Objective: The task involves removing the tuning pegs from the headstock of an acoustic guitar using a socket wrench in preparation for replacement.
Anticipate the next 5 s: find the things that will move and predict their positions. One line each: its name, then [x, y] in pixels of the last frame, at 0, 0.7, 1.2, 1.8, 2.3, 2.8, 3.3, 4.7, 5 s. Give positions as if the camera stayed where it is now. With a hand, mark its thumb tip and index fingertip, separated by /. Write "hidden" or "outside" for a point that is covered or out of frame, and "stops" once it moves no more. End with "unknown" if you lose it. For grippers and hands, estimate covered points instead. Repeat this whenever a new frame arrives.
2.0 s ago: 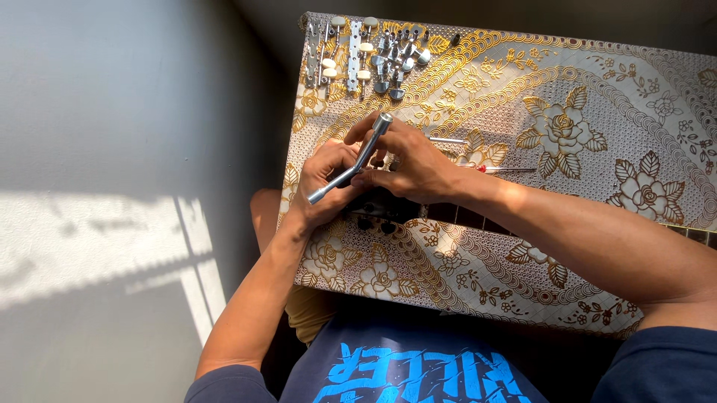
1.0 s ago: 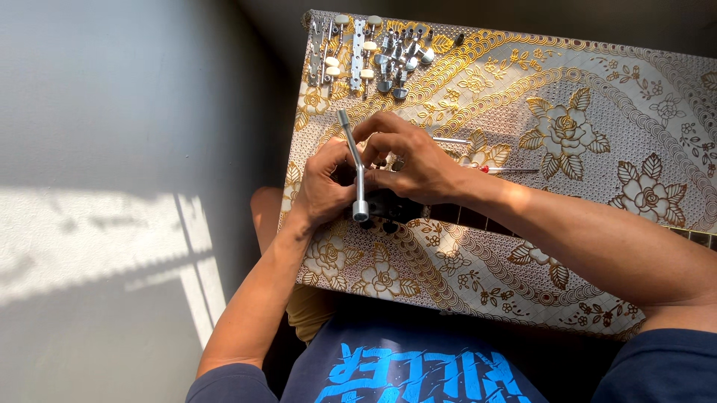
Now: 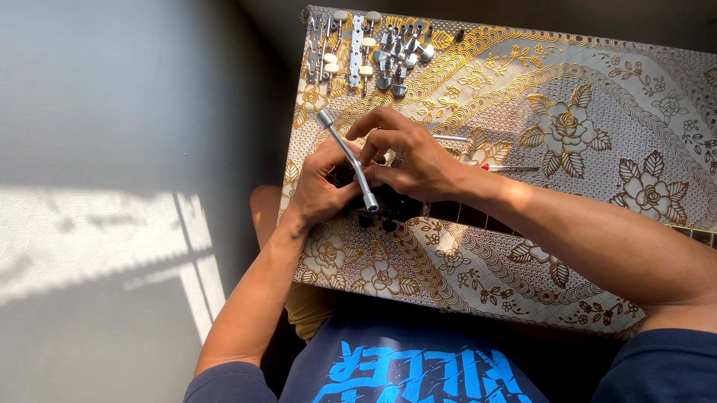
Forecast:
silver Y-shaped socket wrench: [356, 165] [359, 165] [359, 165] [361, 157] [387, 103] [388, 98] [412, 110] [395, 147] [394, 144]
small black tuning peg bushing nut: hidden hidden hidden hidden hidden hidden [361, 167] [353, 157] [353, 150]
left hand: [381, 177]/[373, 172] [379, 177]/[361, 178] [377, 176]/[372, 176] [374, 184]/[367, 173] [380, 181]/[379, 169] [379, 179]/[378, 164] [360, 155]/[361, 140] [353, 155]/[348, 147] [349, 152]/[347, 145]
right hand: [357, 175]/[366, 167] [356, 177]/[369, 169] [355, 178]/[365, 168] [356, 164]/[357, 166] [371, 112]/[373, 113] [385, 110]/[388, 112] [385, 138]/[382, 124] [357, 156]/[354, 147] [363, 153]/[362, 143]

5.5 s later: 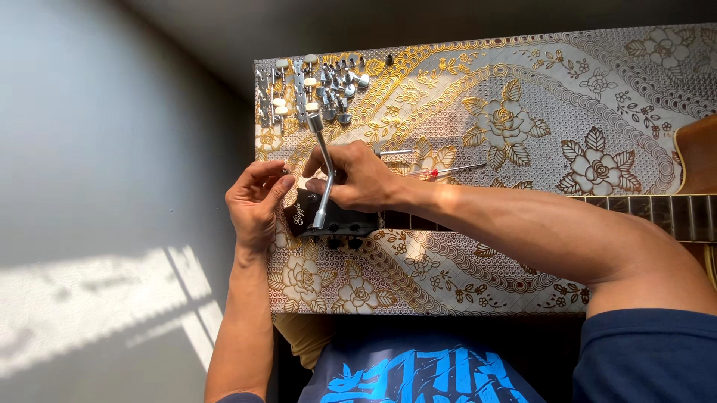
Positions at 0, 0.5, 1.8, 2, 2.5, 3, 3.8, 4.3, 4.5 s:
silver Y-shaped socket wrench: [332, 175] [332, 172] [325, 224] [324, 224] [327, 222] [324, 215] [311, 153] [287, 171] [279, 184]
small black tuning peg bushing nut: [285, 170] [295, 175] [396, 50] [397, 51] [397, 55] stops
left hand: [293, 177]/[280, 165] [304, 180]/[290, 170] [388, 47]/[392, 46] [395, 52]/[401, 51] [396, 57]/[395, 60] [391, 26]/[398, 9] [308, 201]/[306, 189] [290, 196]/[292, 188] [290, 198]/[291, 190]
right hand: [308, 183]/[307, 176] [310, 180]/[311, 178] [342, 227]/[338, 220] [342, 227]/[334, 221] [342, 227]/[334, 216] [338, 219]/[333, 210] [303, 158]/[297, 150] [293, 172]/[280, 162] [285, 185]/[271, 175]

